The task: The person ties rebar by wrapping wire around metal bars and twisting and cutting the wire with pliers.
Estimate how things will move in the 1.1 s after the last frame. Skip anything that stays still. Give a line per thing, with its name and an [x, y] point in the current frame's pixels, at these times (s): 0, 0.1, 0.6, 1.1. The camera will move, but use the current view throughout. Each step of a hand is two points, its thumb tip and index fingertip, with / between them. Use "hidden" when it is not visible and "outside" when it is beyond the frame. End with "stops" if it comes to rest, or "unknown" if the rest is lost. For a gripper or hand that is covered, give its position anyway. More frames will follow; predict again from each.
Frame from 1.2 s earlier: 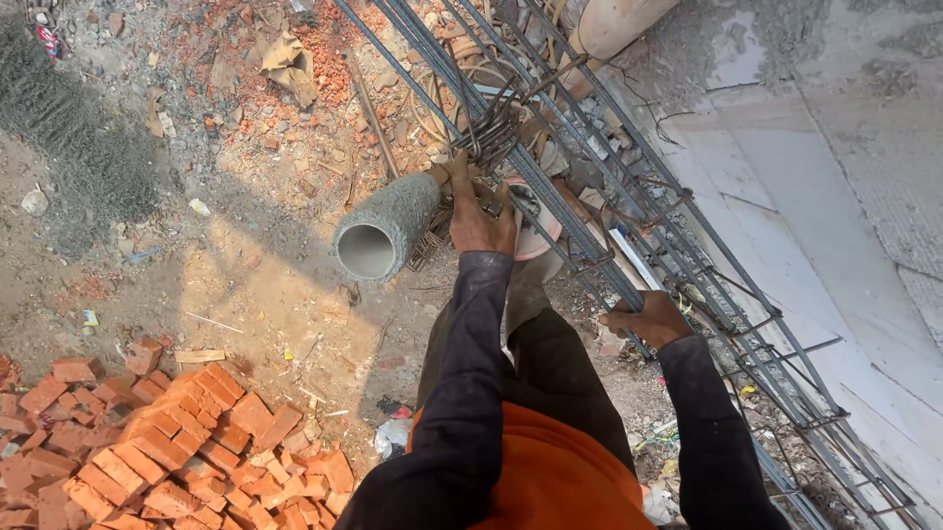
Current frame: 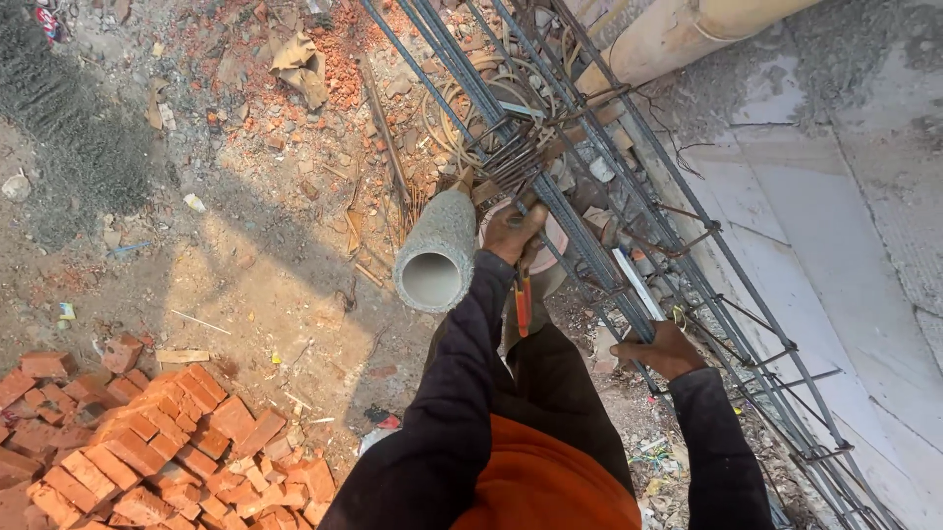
red-handled pliers: [523, 291] [524, 275] [532, 232] hidden
left hand: [541, 213]/[542, 215] [532, 189]/[530, 197] [507, 140]/[518, 158] [503, 273]/[482, 261]
right hand: [618, 350]/[626, 352] [614, 346]/[624, 351] [613, 325]/[624, 331] [615, 306]/[634, 296]

